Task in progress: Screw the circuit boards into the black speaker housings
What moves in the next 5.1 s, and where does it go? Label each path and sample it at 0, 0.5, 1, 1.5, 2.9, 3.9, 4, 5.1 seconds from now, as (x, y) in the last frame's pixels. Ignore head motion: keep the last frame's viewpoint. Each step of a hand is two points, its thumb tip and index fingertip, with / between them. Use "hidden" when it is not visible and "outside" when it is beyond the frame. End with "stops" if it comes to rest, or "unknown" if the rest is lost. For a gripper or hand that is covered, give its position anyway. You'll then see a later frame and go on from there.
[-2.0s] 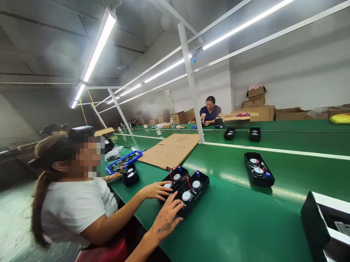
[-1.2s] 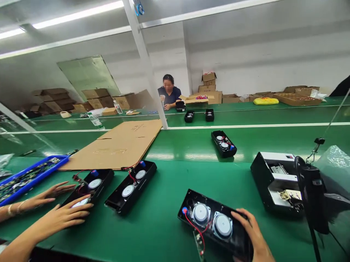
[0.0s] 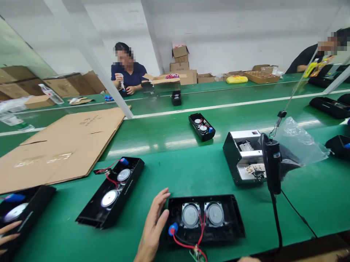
black speaker housing: (205, 219) (206, 220) (205, 222) (208, 221) (207, 218) (207, 220) (208, 220) (209, 212)
small circuit board with red wires: (198, 255) (212, 227) (205, 228) (203, 235) (203, 240) (202, 236) hidden hidden
left hand: (165, 208)/(169, 195) (181, 238)/(179, 211) (183, 238)/(190, 235) (183, 236)/(196, 239) (201, 247)/(198, 238) (195, 241)/(200, 234) (194, 242)/(201, 235) (198, 239)/(202, 227)

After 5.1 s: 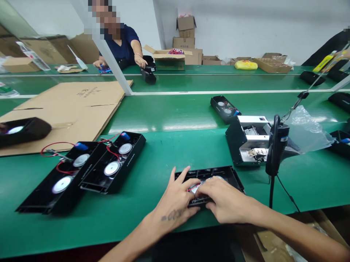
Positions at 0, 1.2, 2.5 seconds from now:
black speaker housing: (208, 186) (204, 176) (207, 187)
black electric screwdriver: (277, 147) (277, 147) outside
left hand: (196, 207)/(201, 198) (200, 189)/(187, 183) (204, 203)/(197, 200)
right hand: (210, 207)/(199, 203) (200, 186)/(197, 179) (309, 138)/(318, 136)

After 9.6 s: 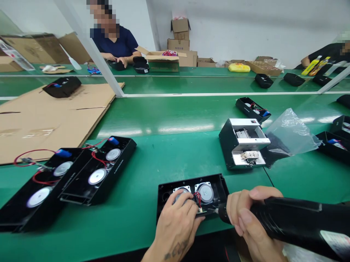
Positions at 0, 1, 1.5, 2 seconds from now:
left hand: (203, 210)/(199, 215) (207, 223)/(210, 225) (203, 227)/(212, 232) (209, 219)/(203, 207)

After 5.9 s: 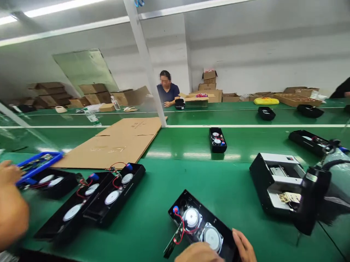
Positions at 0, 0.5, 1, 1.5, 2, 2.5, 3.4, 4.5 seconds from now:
black speaker housing: hidden (241, 244) (240, 240) (240, 246) (242, 246) (240, 243) (234, 220) (237, 234)
small circuit board with red wires: (173, 243) (173, 243) (242, 255) outside outside hidden hidden hidden

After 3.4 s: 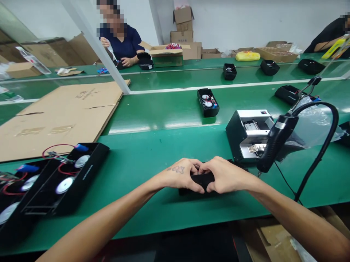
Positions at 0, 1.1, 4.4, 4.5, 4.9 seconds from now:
black speaker housing: (207, 179) (210, 187) (215, 187) (208, 188) (202, 189)
black electric screwdriver: (277, 143) (277, 143) hidden (313, 187) (322, 119)
left hand: (203, 195)/(191, 185) (205, 210)/(201, 203) (210, 198)/(211, 198) (206, 205)/(201, 203) (208, 211)/(205, 204)
right hand: (210, 190)/(206, 184) (226, 185)/(220, 172) unknown

